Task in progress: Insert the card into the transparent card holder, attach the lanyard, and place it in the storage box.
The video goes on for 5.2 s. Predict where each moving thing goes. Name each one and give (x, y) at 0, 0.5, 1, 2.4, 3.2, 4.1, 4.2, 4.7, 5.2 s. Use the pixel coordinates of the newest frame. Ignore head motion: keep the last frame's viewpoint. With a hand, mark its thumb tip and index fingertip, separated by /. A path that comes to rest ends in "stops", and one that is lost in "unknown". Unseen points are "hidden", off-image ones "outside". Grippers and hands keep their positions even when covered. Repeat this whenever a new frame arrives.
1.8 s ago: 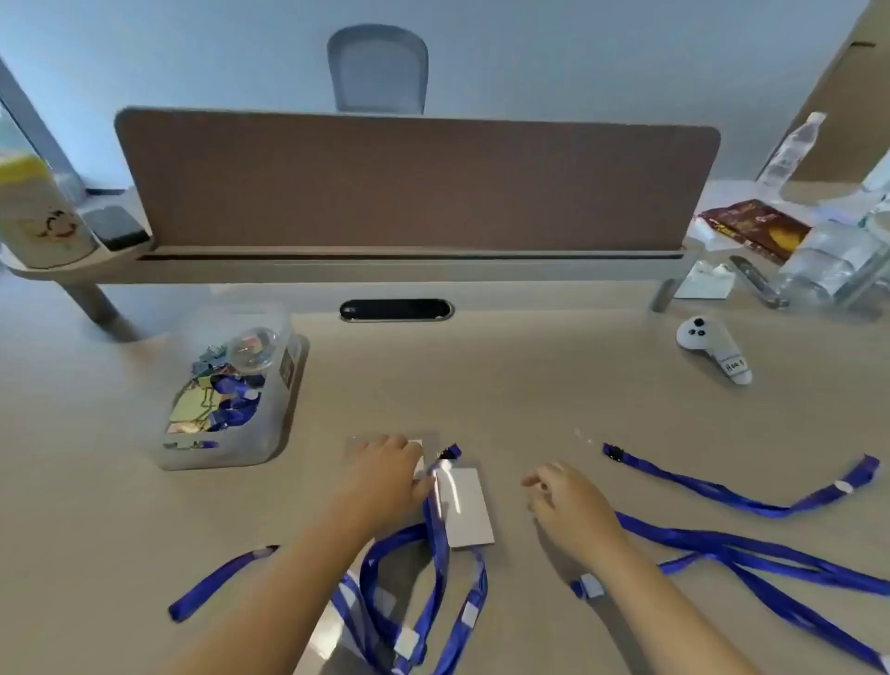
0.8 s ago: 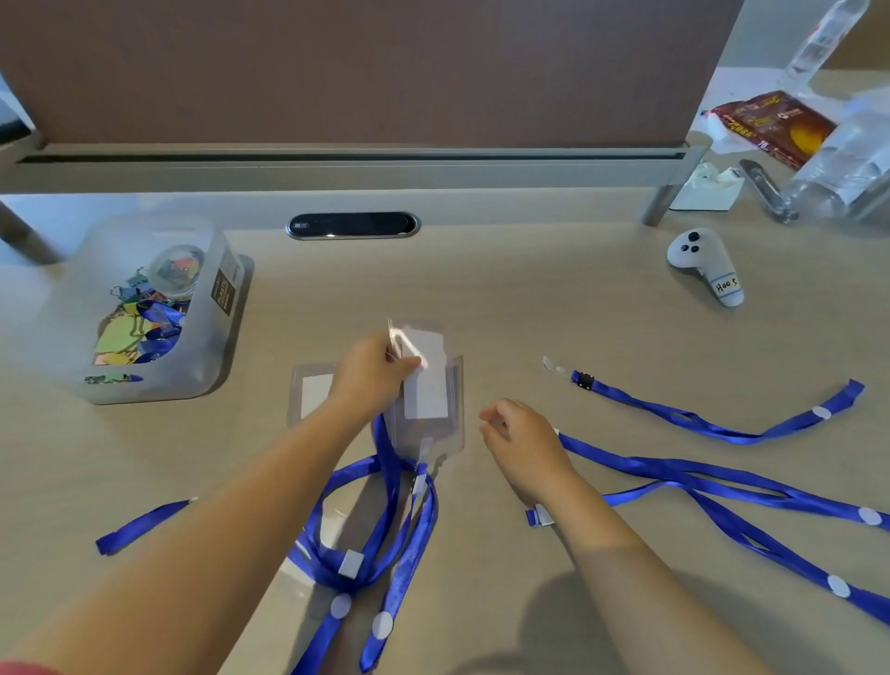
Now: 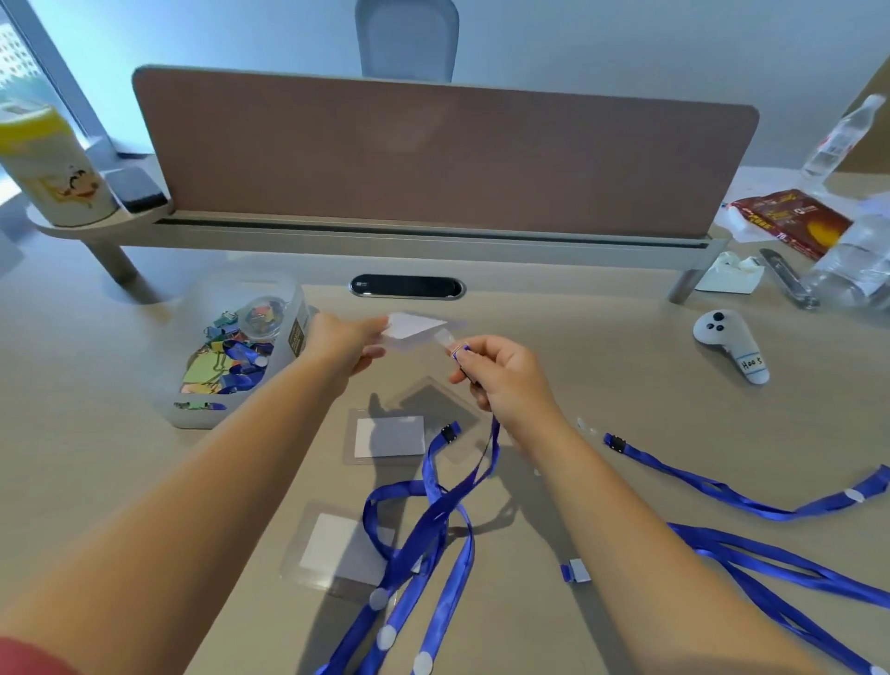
transparent card holder with white card: (410, 328) (403, 362) (411, 342) (371, 350) (223, 240) (181, 460) (177, 481) (159, 576) (151, 475)
blue lanyard: (452, 498) (411, 488) (392, 468) (392, 445) (355, 357) (281, 563) (290, 548) (310, 520) (280, 433)
left hand: (388, 315)/(377, 329) (414, 315)/(417, 297) (386, 316)/(385, 308) (368, 305)/(377, 287) (217, 275)/(220, 236) (181, 472)/(189, 446) (187, 500)/(204, 476) (209, 517)/(224, 496) (159, 452)/(166, 425)
right hand: (457, 350)/(441, 356) (419, 323)/(410, 334) (409, 301)/(399, 315) (372, 298)/(363, 313) (259, 214)/(272, 232) (282, 392)/(279, 398) (294, 443)/(290, 439) (331, 492)/(316, 470) (283, 408)/(288, 404)

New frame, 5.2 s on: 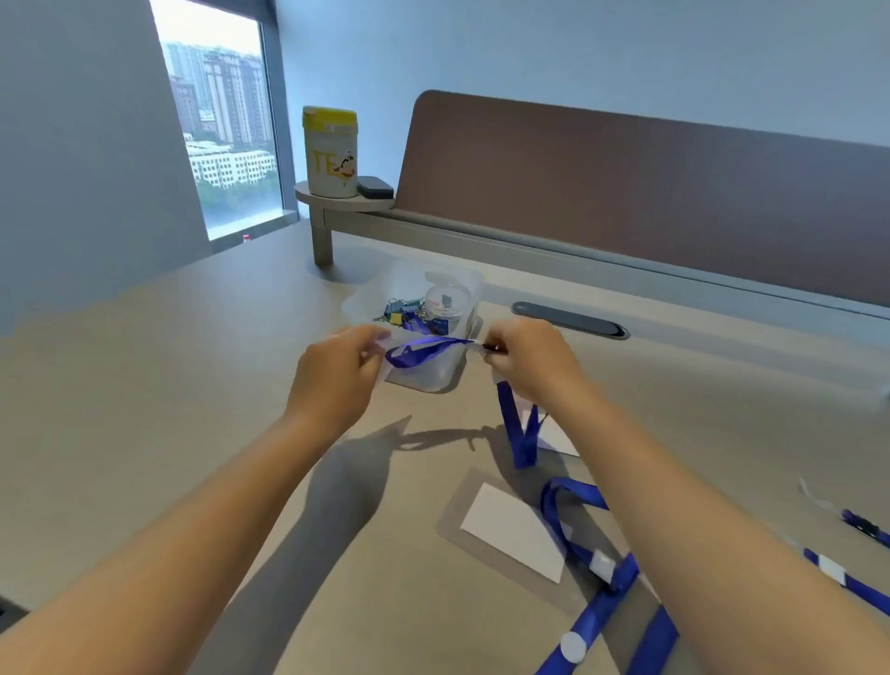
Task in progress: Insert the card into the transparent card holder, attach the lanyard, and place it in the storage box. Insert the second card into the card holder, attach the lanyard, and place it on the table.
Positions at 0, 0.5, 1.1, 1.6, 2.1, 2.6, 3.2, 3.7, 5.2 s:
transparent card holder with white card: (382, 341) (321, 359) (347, 340) hidden hidden hidden (796, 444) (798, 458) (743, 441)
blue lanyard: (489, 355) (439, 242) (423, 326) stops
blue lanyard: (851, 582) (851, 582) (851, 582) (851, 582) (851, 582) (851, 582) outside outside outside
left hand: (378, 338)/(386, 321) (331, 296)/(337, 285) (351, 303)/(360, 289) (508, 417)/(526, 397) (696, 471)/(716, 463) (724, 451)/(739, 444) (794, 384)/(796, 372) (799, 395)/(794, 375) (766, 389)/(758, 395)
right hand: (486, 343)/(484, 347) (452, 217)/(450, 225) (455, 298)/(448, 291) (614, 472)/(603, 459) (821, 562)/(816, 564) (852, 503)/(843, 534) outside/(883, 397) (844, 402)/(830, 425) (765, 396)/(737, 404)

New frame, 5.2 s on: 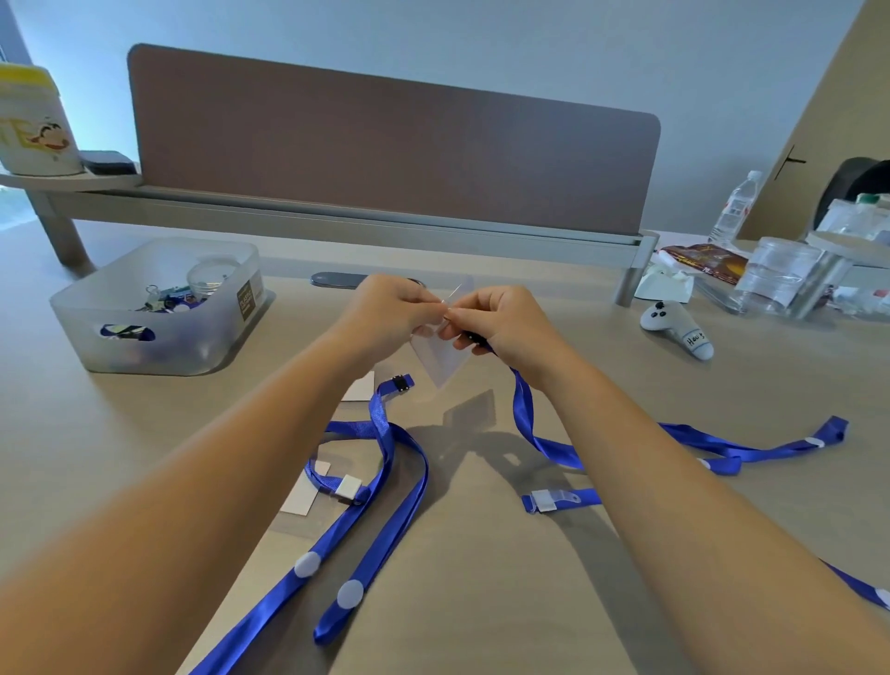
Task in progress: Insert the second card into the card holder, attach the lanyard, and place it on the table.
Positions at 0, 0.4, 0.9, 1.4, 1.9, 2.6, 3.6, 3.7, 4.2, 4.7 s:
transparent card holder with white card: (442, 348) (417, 344) (415, 321) (345, 290) (274, 228) (302, 235) (311, 250) (315, 250) (322, 313) (311, 319)
blue lanyard: (545, 445) (504, 439) (463, 409) (449, 420) (418, 366) (375, 392) (480, 232) (480, 224) (458, 291) (450, 329)
left hand: (447, 299)/(451, 307) (422, 290)/(424, 303) (407, 273)/(405, 300) (357, 292)/(368, 307) (295, 238)/(298, 244) (332, 252)/(332, 258) (332, 262)/(338, 273) (337, 262)/(349, 273) (336, 315)/(344, 314) (329, 329)/(317, 321)
right hand: (445, 305)/(436, 318) (421, 292)/(411, 309) (408, 278)/(400, 290) (407, 330)/(401, 302) (404, 319)/(411, 329) (385, 332)/(378, 360) (538, 254)/(529, 249) (551, 241)/(541, 241) (517, 307)/(526, 322) (467, 317)/(463, 318)

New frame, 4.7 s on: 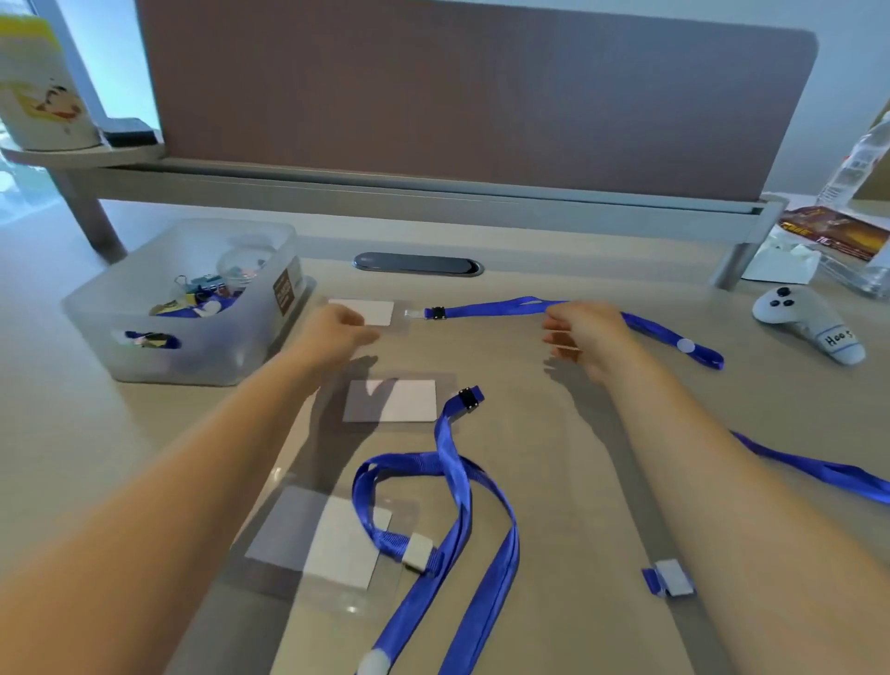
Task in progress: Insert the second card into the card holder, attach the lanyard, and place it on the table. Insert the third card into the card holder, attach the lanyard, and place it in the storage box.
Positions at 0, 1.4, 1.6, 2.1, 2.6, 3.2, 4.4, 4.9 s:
transparent card holder with white card: (391, 399) (300, 321) (262, 304) (311, 288) (371, 388) (391, 381) (324, 407) (332, 406)
blue lanyard: (448, 550) (452, 467) (490, 450) (449, 480) (479, 497) (476, 506) (464, 515) (455, 510)
left hand: (381, 331)/(366, 319) (262, 306)/(288, 283) (229, 305)/(244, 282) (249, 291)/(263, 263) (339, 390)/(341, 335) (334, 326)/(328, 302) (325, 276)/(329, 283) (312, 264)/(337, 276)
right hand: (549, 314)/(546, 318) (399, 278)/(386, 318) (488, 264)/(472, 294) (398, 334)/(365, 327) (394, 318)/(380, 330) (372, 293)/(359, 307) (339, 291)/(340, 314) (336, 279)/(340, 290)

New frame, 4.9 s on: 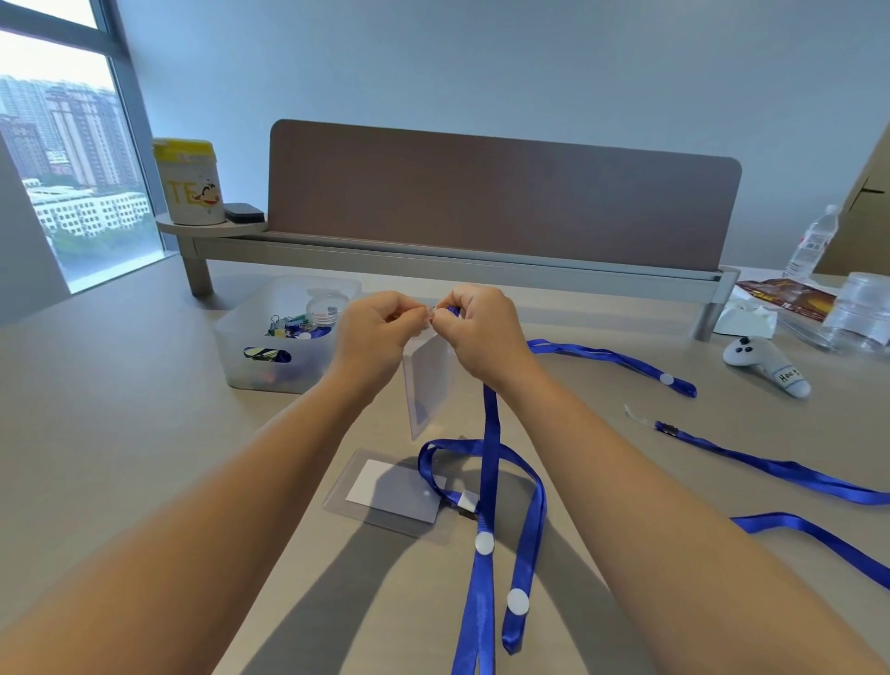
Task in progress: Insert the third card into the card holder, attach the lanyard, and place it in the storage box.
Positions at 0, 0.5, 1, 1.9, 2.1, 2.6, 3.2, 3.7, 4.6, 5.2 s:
transparent card holder with white card: (426, 381) (431, 382) (413, 355) (349, 298) (344, 330) (337, 384) (276, 333) (187, 330) (209, 290) hidden
blue lanyard: (488, 494) (489, 498) (483, 496) (447, 441) (407, 407) (401, 462) (384, 389) (320, 259) (309, 324) (309, 324)
left hand: (419, 296)/(428, 305) (424, 302)/(430, 309) (427, 288)/(432, 290) (332, 286)/(336, 277) (330, 317)/(337, 311) (329, 369)/(341, 357) (277, 335)/(286, 329) (168, 290)/(183, 279) (193, 280)/(207, 270) (481, 380)/(498, 368)
right hand: (432, 304)/(429, 313) (436, 309)/(426, 320) (435, 291)/(427, 308) (443, 240)/(435, 244) (453, 240)/(445, 233) (421, 427)/(410, 428) (401, 372)/(403, 372) (322, 240)/(331, 256) (310, 278)/(308, 282) (625, 424)/(616, 421)

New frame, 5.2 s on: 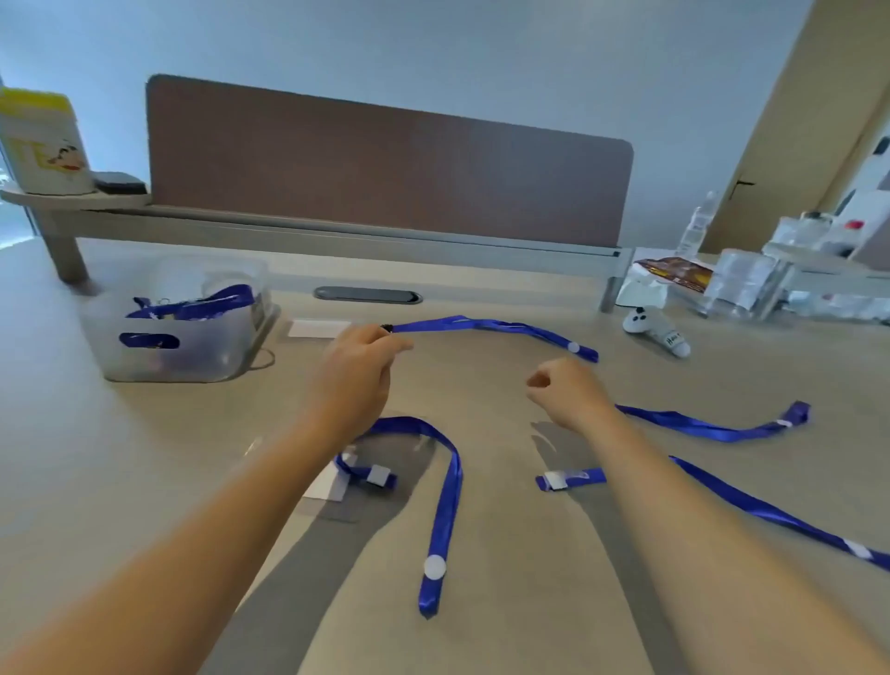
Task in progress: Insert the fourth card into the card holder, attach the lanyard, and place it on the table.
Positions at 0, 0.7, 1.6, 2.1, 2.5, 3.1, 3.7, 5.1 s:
blue lanyard: (730, 493) (754, 516) (618, 523) (572, 537) (571, 543) (566, 528) (565, 528) (543, 483)
left hand: (387, 351)/(405, 339) (460, 388)/(476, 373) (422, 339)/(438, 325) (426, 332)/(441, 319) (420, 327)/(433, 310) (438, 333)/(448, 312) (422, 323)/(430, 295) (438, 316)/(443, 325)
right hand: (530, 387)/(523, 387) (545, 443)/(546, 447) (520, 345)/(529, 365) (525, 331)/(508, 332) (484, 336)/(472, 343) (469, 323)/(479, 327) (447, 344)/(447, 340) (436, 326)/(427, 329)

